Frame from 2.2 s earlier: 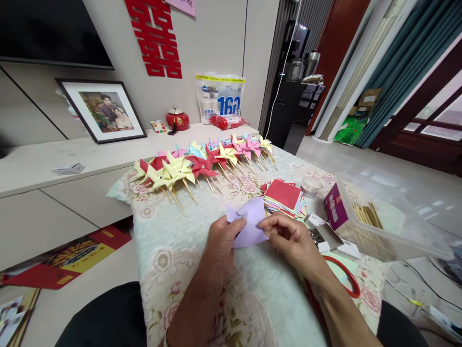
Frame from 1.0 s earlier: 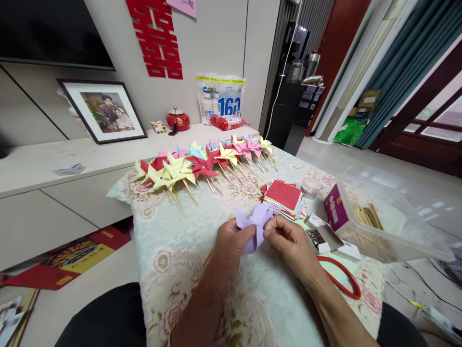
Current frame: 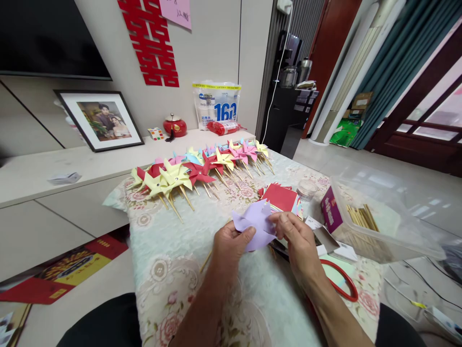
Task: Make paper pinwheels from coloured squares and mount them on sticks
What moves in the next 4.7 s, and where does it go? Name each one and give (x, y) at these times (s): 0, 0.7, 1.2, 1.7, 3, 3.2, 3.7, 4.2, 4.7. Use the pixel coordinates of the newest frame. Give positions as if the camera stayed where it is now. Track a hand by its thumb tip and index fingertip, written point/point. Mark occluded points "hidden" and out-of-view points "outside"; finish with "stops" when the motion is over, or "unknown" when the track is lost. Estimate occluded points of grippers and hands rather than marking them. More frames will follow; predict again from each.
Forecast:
purple paper square: (256, 225) (261, 234) (257, 254) (252, 231) (247, 222) (249, 223) (249, 226) (239, 219) (244, 220)
left hand: (259, 228)/(253, 221) (248, 216)/(258, 221) (255, 239)/(254, 239) (252, 229)/(247, 223) (253, 227)/(248, 215) (254, 227)/(247, 220) (251, 226)/(244, 222) (237, 220)/(229, 217) (244, 222)/(235, 218)
right hand: (279, 215)/(270, 219) (268, 233)/(267, 204) (265, 249)/(253, 220) (278, 221)/(277, 207) (255, 241)/(253, 248) (256, 238)/(257, 249) (259, 236)/(260, 246) (264, 238)/(251, 236) (263, 235)/(254, 238)

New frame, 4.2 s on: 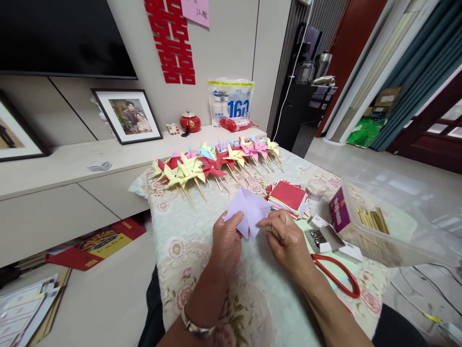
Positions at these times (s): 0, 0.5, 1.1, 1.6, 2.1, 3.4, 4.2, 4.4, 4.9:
purple paper square: (248, 210) (252, 212) (254, 213) (252, 212) (252, 212) (259, 214) stops
left hand: (246, 211)/(238, 208) (252, 213)/(243, 209) (251, 214)/(243, 214) (250, 214)/(242, 212) (251, 214)/(243, 211) (261, 220)/(255, 216) (260, 219)/(257, 216) (256, 217)/(257, 214) (269, 222)/(263, 211)
right hand: (270, 229)/(258, 226) (269, 226)/(261, 229) (269, 227)/(261, 227) (270, 228)/(260, 228) (264, 231)/(256, 233) (264, 228)/(267, 238) (265, 227)/(269, 238) (266, 227)/(270, 237) (269, 225)/(272, 235)

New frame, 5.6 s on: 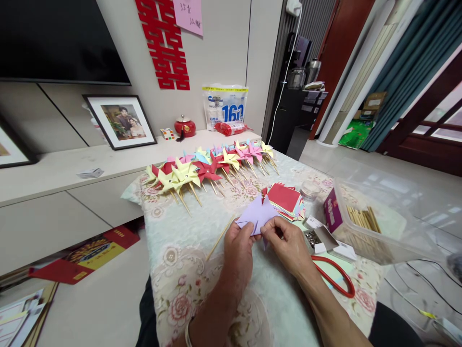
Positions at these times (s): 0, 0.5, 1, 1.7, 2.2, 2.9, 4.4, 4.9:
purple paper square: (258, 215) (249, 215) (245, 214) (248, 214) (248, 217) (250, 217) (268, 229) (255, 225)
left hand: (256, 221)/(254, 218) (250, 218)/(243, 208) (247, 216)/(240, 209) (253, 219)/(246, 208) (247, 218)/(239, 208) (248, 220)/(239, 211) (261, 222)/(264, 219) (257, 221)/(254, 217)
right hand: (263, 227)/(267, 238) (265, 226)/(264, 231) (266, 232)/(255, 231) (261, 233)/(256, 237) (279, 214)/(272, 215) (262, 231)/(261, 220) (280, 214)/(284, 203) (286, 216)/(286, 209)

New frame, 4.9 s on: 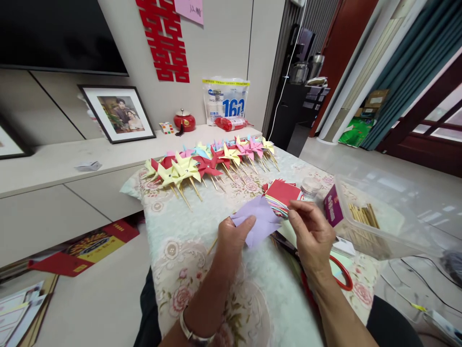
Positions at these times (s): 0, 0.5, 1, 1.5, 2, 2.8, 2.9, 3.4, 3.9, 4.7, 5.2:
purple paper square: (256, 220) (248, 212) (250, 211) (256, 213) (258, 215) (257, 215) (257, 219) (247, 304) (247, 326) (255, 314) (250, 310)
left hand: (259, 216)/(254, 212) (252, 211)/(249, 210) (251, 214)/(251, 215) (257, 217)/(256, 221) (259, 219)/(260, 220) (260, 221)/(259, 223) (259, 223)/(259, 225) (247, 303)/(244, 308) (243, 326)/(241, 328) (252, 318)/(251, 304) (248, 314)/(251, 301)
right hand: (288, 211)/(288, 204) (257, 233)/(247, 237) (258, 231)/(256, 237) (262, 225)/(266, 234) (264, 224)/(269, 234) (265, 223)/(269, 233) (273, 222)/(274, 225) (267, 318)/(267, 251) (250, 328)/(254, 263) (254, 320)/(261, 262) (288, 317)/(289, 296)

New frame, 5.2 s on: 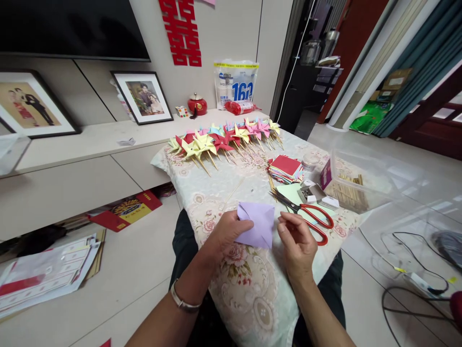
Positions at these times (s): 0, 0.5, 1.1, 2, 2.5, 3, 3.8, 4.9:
purple paper square: (256, 225) (247, 221) (248, 224) (250, 225) (251, 226) (251, 224) (255, 233) (260, 217)
left hand: (255, 225)/(256, 222) (249, 223)/(251, 221) (250, 230)/(249, 230) (252, 231)/(250, 232) (251, 232)/(251, 232) (250, 232)/(249, 232) (247, 237)/(247, 238) (251, 209)/(254, 212)
right hand: (280, 224)/(282, 214) (260, 234)/(251, 233) (256, 236)/(257, 243) (256, 236)/(259, 242) (257, 237)/(258, 242) (256, 237)/(258, 243) (269, 227)/(272, 200) (260, 220)/(267, 192)

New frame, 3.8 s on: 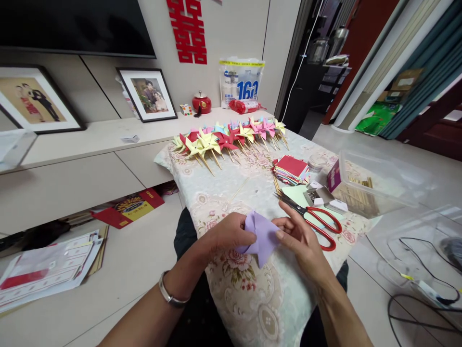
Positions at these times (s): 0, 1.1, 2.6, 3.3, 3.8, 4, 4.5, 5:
purple paper square: (260, 237) (266, 219) (252, 216) (257, 220) stops
left hand: (252, 241)/(252, 242) (257, 212)/(260, 214) (253, 215)/(253, 214) (256, 222)/(256, 223) (256, 225)/(257, 225) stops
right hand: (276, 231)/(278, 203) (265, 223)/(272, 194) (268, 225)/(259, 222) (263, 229)/(264, 235) stops

